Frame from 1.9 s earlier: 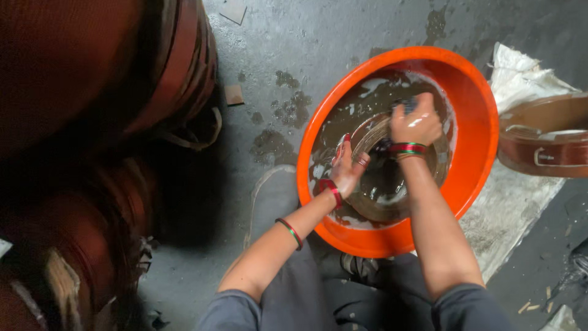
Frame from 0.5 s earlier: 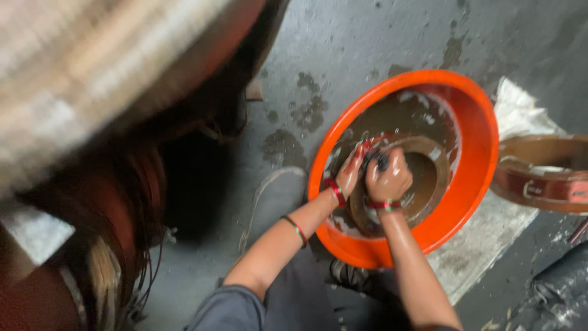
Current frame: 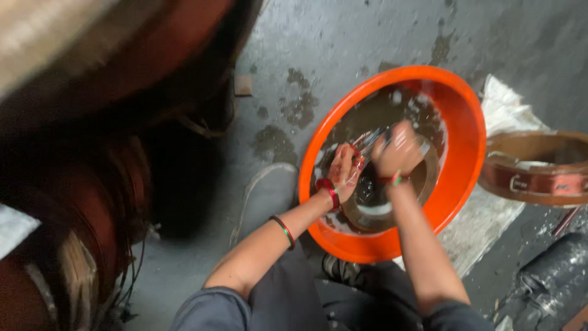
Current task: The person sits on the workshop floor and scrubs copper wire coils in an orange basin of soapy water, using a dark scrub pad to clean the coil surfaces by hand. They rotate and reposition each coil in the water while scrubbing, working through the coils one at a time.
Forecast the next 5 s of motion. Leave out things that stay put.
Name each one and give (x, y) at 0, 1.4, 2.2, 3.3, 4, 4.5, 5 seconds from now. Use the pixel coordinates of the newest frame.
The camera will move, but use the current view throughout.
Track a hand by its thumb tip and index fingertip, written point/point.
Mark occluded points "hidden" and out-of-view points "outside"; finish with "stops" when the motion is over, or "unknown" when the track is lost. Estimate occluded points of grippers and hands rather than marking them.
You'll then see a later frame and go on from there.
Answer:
copper wire coil: (388, 182) (388, 179) (389, 181) (381, 179) (380, 178) (380, 179) (371, 178)
dark scrub pad: (385, 137) (373, 173) (383, 126) (341, 163) (359, 136) (385, 169) (366, 172)
left hand: (357, 160)/(353, 157) (348, 153)/(345, 148) (341, 148)/(351, 154) (320, 140)/(333, 142) (318, 141)/(331, 140) (355, 186)/(343, 149) (369, 151)/(374, 120)
right hand: (384, 139)/(400, 134) (375, 171)/(383, 162) (373, 137)/(389, 134) (345, 153)/(355, 149) (349, 144)/(362, 140) (415, 155)/(426, 150) (370, 148)/(384, 145)

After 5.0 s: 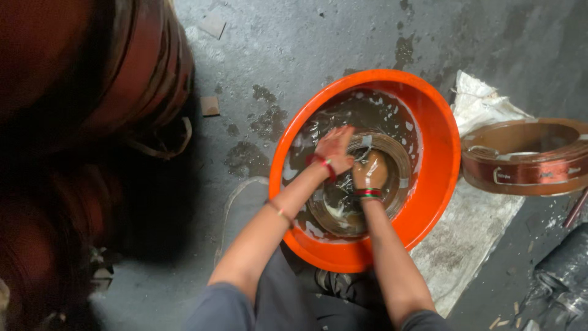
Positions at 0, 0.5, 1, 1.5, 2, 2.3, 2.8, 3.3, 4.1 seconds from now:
copper wire coil: (360, 185) (367, 183) (369, 184) (369, 180) (365, 180) (363, 183) (364, 183) (366, 182) (371, 178)
dark scrub pad: (354, 179) (333, 155) (351, 131) (350, 130) (322, 156) (357, 168) (361, 191) (359, 164) (354, 119)
left hand: (354, 158)/(356, 127) (319, 146)/(333, 139) (309, 149)/(335, 144) (306, 146)/(333, 143) (301, 146)/(327, 143) (330, 156)/(320, 136) (328, 155)/(328, 146) (328, 153)/(329, 148) (307, 147)/(330, 145)
right hand: (355, 155)/(369, 150) (328, 141)/(338, 140) (342, 130)/(353, 131) (342, 127)/(352, 129) (320, 140)/(332, 141) (374, 139)/(380, 146) (395, 191)/(402, 199) (356, 163)/(369, 155) (346, 121)/(354, 129)

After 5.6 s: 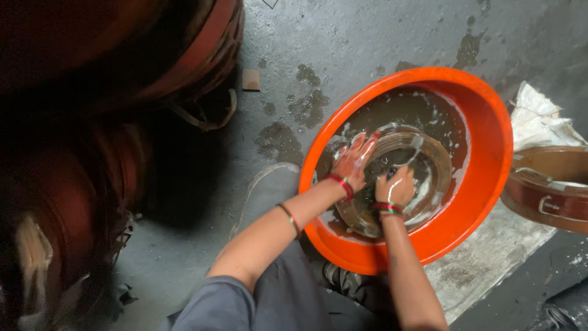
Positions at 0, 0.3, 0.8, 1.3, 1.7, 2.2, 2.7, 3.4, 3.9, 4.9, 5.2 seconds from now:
dark scrub pad: (391, 173) (402, 159) (353, 160) (381, 128) (387, 126) (347, 155) (364, 139) (361, 157) (360, 170) (386, 142) (402, 127)
left hand: (360, 176)/(373, 137) (388, 146)/(399, 129) (339, 152)/(351, 142) (333, 154)/(348, 144) (334, 156)/(345, 150) (333, 155)/(347, 151) (334, 152)/(349, 147) (396, 165)/(415, 130) (352, 143)/(366, 142) (343, 142)/(355, 139) (345, 141)/(355, 136)
right hand: (386, 166)/(397, 168) (391, 155)/(404, 158) (355, 144)/(361, 146) (370, 130)/(379, 136) (373, 126)/(379, 135) (371, 127)/(377, 125) (366, 123)/(372, 133) (379, 175)/(392, 159) (359, 154)/(366, 160) (373, 139)/(383, 145) (387, 130)/(396, 137)

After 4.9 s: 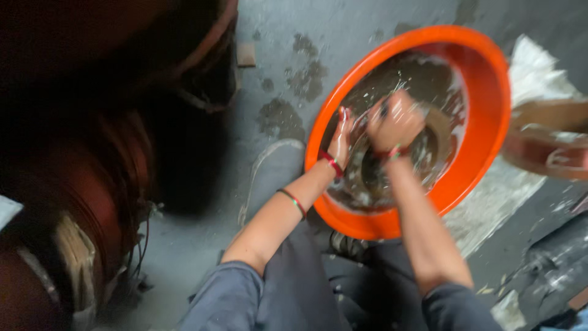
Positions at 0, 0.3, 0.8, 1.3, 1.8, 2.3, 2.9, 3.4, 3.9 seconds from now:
dark scrub pad: (384, 110) (400, 93) (393, 144) (390, 135) (404, 85) (354, 129) (394, 91) (362, 124) (385, 147)
left hand: (339, 114)/(350, 109) (342, 113)/(350, 106) (372, 149)/(361, 112) (385, 112)/(383, 89) (336, 110)/(348, 103) (335, 111)/(352, 106) (337, 117)/(356, 114) (336, 116)/(358, 113) (371, 152)/(369, 116)
right hand: (371, 108)/(381, 113) (385, 97)/(393, 104) (413, 127)/(420, 136) (374, 128)/(384, 124) (385, 88)/(394, 95) (360, 108)/(365, 109) (376, 100)/(379, 106) (371, 108)/(380, 108) (381, 141)/(392, 144)

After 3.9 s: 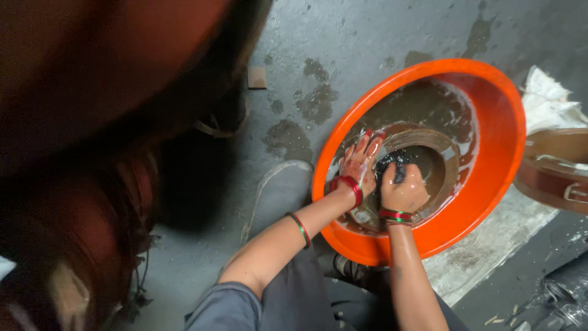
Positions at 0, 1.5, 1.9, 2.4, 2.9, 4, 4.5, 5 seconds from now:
dark scrub pad: (393, 169) (354, 153) (389, 122) (439, 110) (375, 157) (382, 122) (387, 126) (369, 152)
left hand: (378, 173)/(377, 137) (340, 137)/(361, 132) (340, 136)/(342, 128) (354, 137)/(350, 130) (372, 157)/(362, 130) (344, 135)/(354, 127) (340, 135)/(360, 129) (339, 135)/(360, 131)
right hand: (389, 163)/(401, 166) (360, 134)/(368, 136) (401, 112)/(414, 110) (427, 106)/(441, 106) (375, 153)/(387, 149) (378, 122)/(385, 129) (376, 125)/(383, 135) (370, 136)/(377, 143)

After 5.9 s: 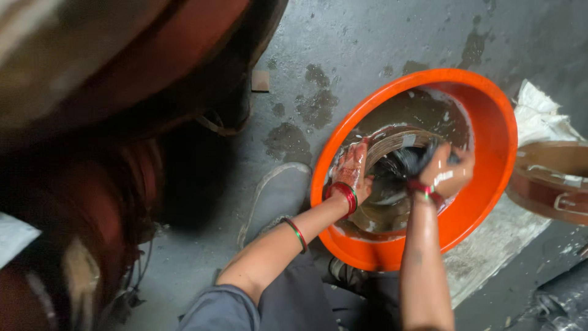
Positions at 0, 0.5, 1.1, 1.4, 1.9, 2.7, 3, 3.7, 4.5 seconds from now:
dark scrub pad: (415, 161) (411, 143) (404, 119) (362, 155) (377, 135) (431, 121) (420, 125) (381, 161) (396, 118)
left hand: (374, 164)/(367, 145) (392, 137)/(379, 118) (338, 148)/(352, 141) (338, 150)/(354, 142) (339, 151)/(351, 141) (337, 146)/(349, 137) (364, 167)/(356, 141) (362, 142)/(359, 133) (336, 148)/(353, 142)
right hand: (440, 143)/(445, 148) (371, 152)/(381, 152) (390, 117)/(398, 127) (359, 143)/(368, 155) (373, 131)/(379, 144) (416, 117)/(423, 125) (420, 119)/(428, 124) (370, 159)/(391, 147) (381, 119)/(390, 129)

